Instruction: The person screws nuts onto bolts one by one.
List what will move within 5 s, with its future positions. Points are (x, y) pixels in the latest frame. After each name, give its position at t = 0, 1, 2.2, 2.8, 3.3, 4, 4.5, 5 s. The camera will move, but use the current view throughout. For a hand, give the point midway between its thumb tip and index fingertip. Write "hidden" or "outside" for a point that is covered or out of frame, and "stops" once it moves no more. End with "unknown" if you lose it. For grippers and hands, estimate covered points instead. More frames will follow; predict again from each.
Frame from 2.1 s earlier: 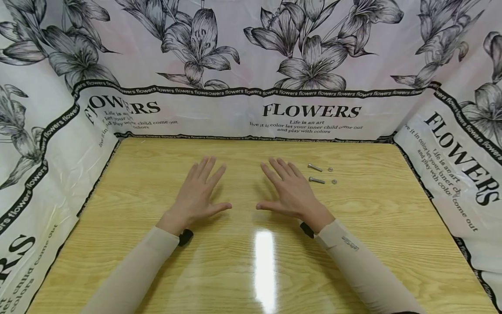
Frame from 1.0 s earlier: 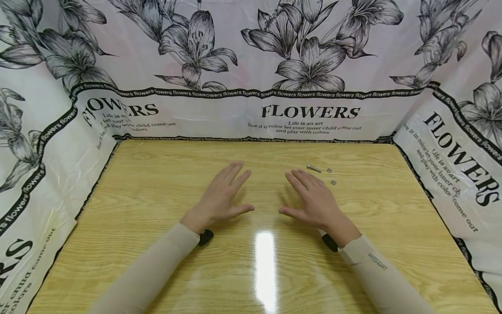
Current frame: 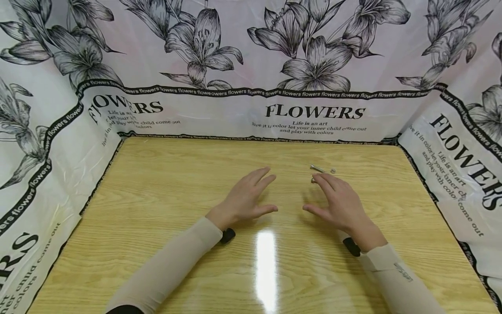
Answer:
left hand: (280, 192) (300, 186) (307, 181) (311, 181) (317, 182) stops
right hand: (312, 191) (331, 186) (339, 182) (342, 181) (343, 183) stops

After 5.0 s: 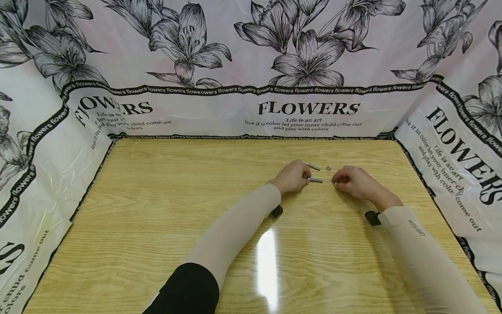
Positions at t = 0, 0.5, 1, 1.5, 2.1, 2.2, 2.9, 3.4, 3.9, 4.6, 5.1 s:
silver metal bolt: (315, 180) (315, 180) (313, 178) (306, 178) (301, 180) (301, 180) (296, 181) (292, 181) (288, 180) (281, 181) (275, 181)
small silver hex nut: (333, 181) (334, 183) (337, 181) (334, 179) (330, 180) (328, 180) (321, 181) (316, 181) (312, 181) (305, 182) (299, 182)
left hand: (312, 180) (313, 180) (311, 176) (304, 177) (299, 179) (299, 179) (295, 180) (290, 180) (286, 179) (279, 181) (273, 181)
right hand: (336, 183) (336, 184) (338, 183) (337, 181) (332, 180) (330, 180) (324, 181) (318, 180) (314, 180) (308, 180) (302, 181)

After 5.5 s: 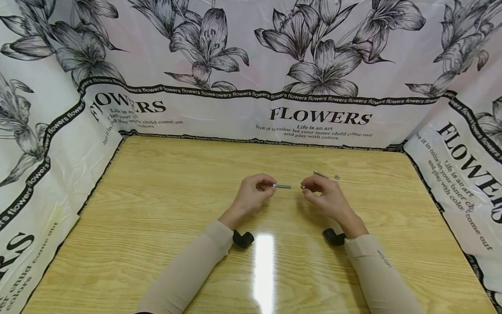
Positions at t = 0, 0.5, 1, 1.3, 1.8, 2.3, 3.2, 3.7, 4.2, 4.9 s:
silver metal bolt: (282, 187) (277, 184) (274, 183) (272, 184) stops
small silver hex nut: (303, 188) (294, 185) (290, 184) (286, 184) (282, 183) (280, 182) stops
left hand: (280, 186) (275, 184) (272, 184) (270, 184) stops
right hand: (306, 187) (297, 185) (294, 185) (291, 185) (286, 184) (284, 183) (282, 184) stops

